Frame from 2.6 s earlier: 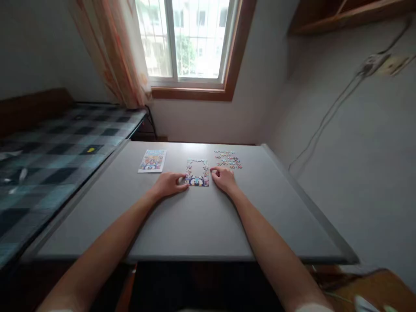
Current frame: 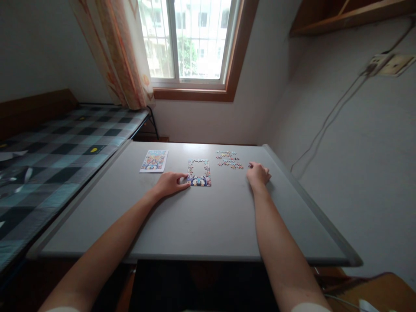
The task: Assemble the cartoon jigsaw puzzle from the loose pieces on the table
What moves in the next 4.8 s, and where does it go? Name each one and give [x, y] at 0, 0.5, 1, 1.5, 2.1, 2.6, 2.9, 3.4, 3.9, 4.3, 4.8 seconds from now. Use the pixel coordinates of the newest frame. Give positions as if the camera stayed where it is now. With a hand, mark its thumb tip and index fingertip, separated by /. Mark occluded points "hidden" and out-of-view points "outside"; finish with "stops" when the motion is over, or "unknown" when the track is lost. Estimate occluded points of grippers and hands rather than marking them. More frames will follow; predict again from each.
small dark jigsaw piece: [249, 166] [250, 168] [251, 170] [247, 158] [207, 171] stops
right hand: [253, 170]/[249, 164] [252, 169]/[253, 166] [252, 169]/[255, 169] [246, 158]/[250, 159] [210, 172]/[209, 171] [210, 172]/[209, 171] [210, 173]/[209, 171] [210, 172]/[208, 172] [213, 171]/[210, 168] [213, 171]/[209, 171] [215, 171]/[209, 172]

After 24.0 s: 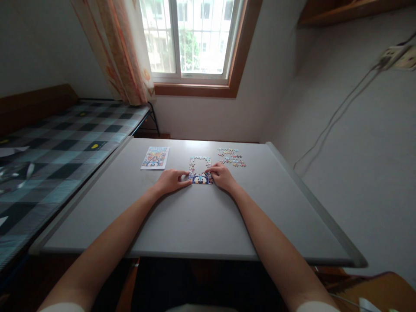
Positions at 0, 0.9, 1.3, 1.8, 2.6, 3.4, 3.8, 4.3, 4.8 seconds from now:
right hand: [212, 171]/[204, 172] [216, 172]/[206, 167] [216, 172]/[206, 169] [217, 172]/[207, 169] [223, 164]/[221, 155] [228, 157]/[222, 171] [225, 162]/[219, 167] [225, 161]/[218, 166] [221, 162]/[215, 167]

